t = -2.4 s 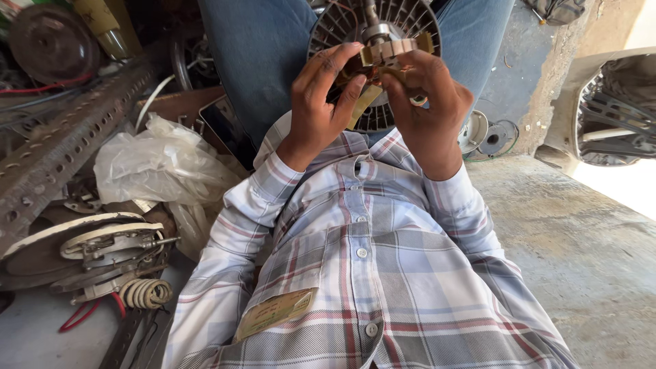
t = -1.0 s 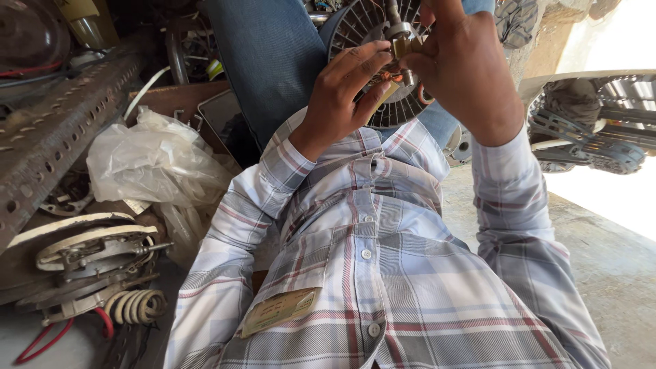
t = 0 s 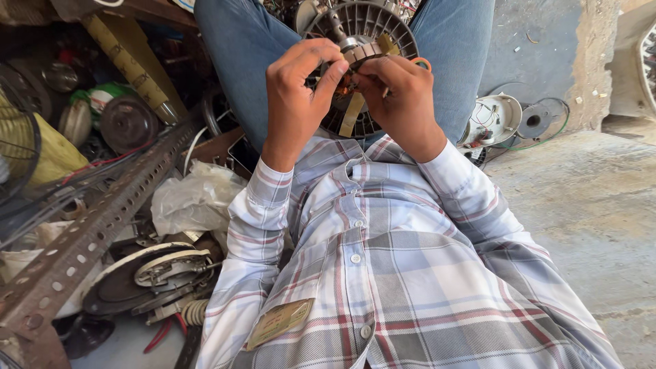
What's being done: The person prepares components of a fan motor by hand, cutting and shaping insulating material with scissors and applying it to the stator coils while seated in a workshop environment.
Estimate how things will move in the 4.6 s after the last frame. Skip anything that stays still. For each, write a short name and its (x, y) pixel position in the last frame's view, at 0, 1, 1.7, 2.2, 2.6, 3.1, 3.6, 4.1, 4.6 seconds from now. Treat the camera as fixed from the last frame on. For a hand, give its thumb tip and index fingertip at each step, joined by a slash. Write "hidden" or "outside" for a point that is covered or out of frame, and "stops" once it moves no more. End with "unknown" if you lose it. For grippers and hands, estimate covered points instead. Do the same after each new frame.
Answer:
fan motor stator with shaft: (357, 57) (346, 60) (361, 74) (353, 107) (345, 118) (346, 71) stops
blue-handled screwdriver: hidden hidden hidden hidden hidden (407, 141) (397, 148) (411, 109) (405, 104)
left hand: (346, 61)/(337, 59) (334, 77)/(308, 39) (324, 87)/(310, 70) (327, 123)/(313, 108) (331, 132)/(305, 111) (365, 137)/(366, 130) (359, 139)/(351, 134) (343, 70)/(342, 59) (340, 74)/(348, 59)
right hand: (358, 76)/(366, 74) (388, 56)/(393, 28) (392, 25)/(393, 12) outside unknown

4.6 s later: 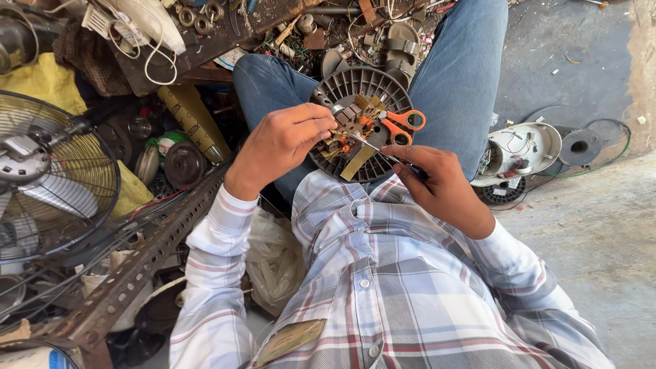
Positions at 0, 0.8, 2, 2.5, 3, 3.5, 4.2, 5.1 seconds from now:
fan motor stator with shaft: (348, 123) (355, 121) (357, 119) (358, 120) (356, 116) stops
blue-handled screwdriver: (390, 157) (389, 159) (393, 163) (389, 152) (373, 162) (369, 167) (382, 137) (373, 135)
left hand: (326, 135)/(331, 123) (334, 135)/(335, 134) (337, 131)/(328, 134) (340, 133)/(334, 134) (342, 137)/(333, 137) (339, 136)/(334, 137) (335, 132)/(330, 135) (335, 132)/(328, 134)
right hand: (395, 169)/(384, 148) (393, 171)/(383, 150) (393, 170)/(373, 145) (392, 158)/(373, 138) (369, 171)/(355, 144) (364, 172)/(366, 167) (376, 144)/(375, 137) (370, 145)/(366, 142)

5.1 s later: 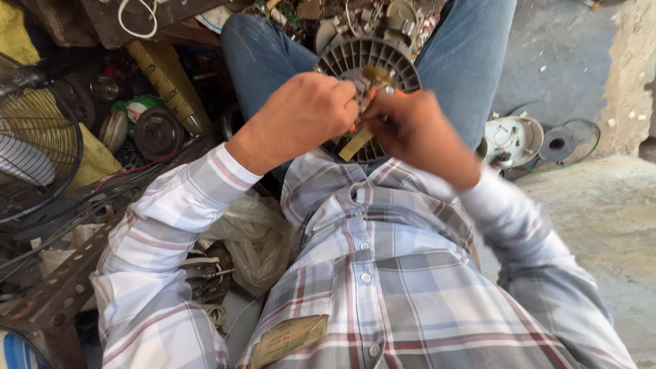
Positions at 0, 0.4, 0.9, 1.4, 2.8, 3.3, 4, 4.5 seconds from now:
fan motor stator with shaft: (364, 92) (363, 92) (360, 93) (355, 89) (350, 93) (351, 92) (344, 93) (333, 90)
blue-handled screwdriver: (382, 120) hidden hidden hidden (357, 134) (387, 121) (362, 118) (363, 153)
left hand: (344, 112)/(336, 114) (342, 111)/(332, 116) (339, 111)/(330, 118) (341, 107)/(329, 114) (332, 115)/(320, 117) (331, 115)/(320, 118) (329, 118)/(319, 121) (316, 114)/(302, 123)
right hand: (377, 130)/(374, 126) (370, 143)/(365, 139) (372, 128)/(364, 122) (367, 128)/(366, 125) (365, 151)/(358, 149) (373, 130)/(371, 129) (353, 135)/(353, 132) (351, 153)/(353, 142)

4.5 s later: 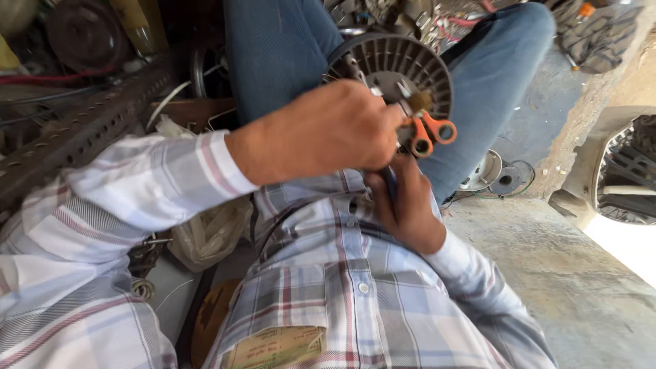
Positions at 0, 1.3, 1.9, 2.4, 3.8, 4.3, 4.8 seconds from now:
fan motor stator with shaft: (402, 111) (370, 113) (420, 132) (427, 147) (424, 154) (428, 151) (421, 153)
blue-handled screwdriver: (391, 180) (397, 181) (413, 173) (430, 187) (406, 185) (418, 192) (441, 182)
left hand: (367, 127)/(350, 132) (370, 154)/(371, 137) (401, 162)/(402, 149) (404, 166)/(404, 160) stops
right hand: (377, 174)/(384, 165) (408, 213)/(421, 197) (423, 195)/(423, 172) (432, 198)/(428, 177) (410, 191)/(415, 182) (412, 203)/(421, 201) (432, 183)/(441, 185)

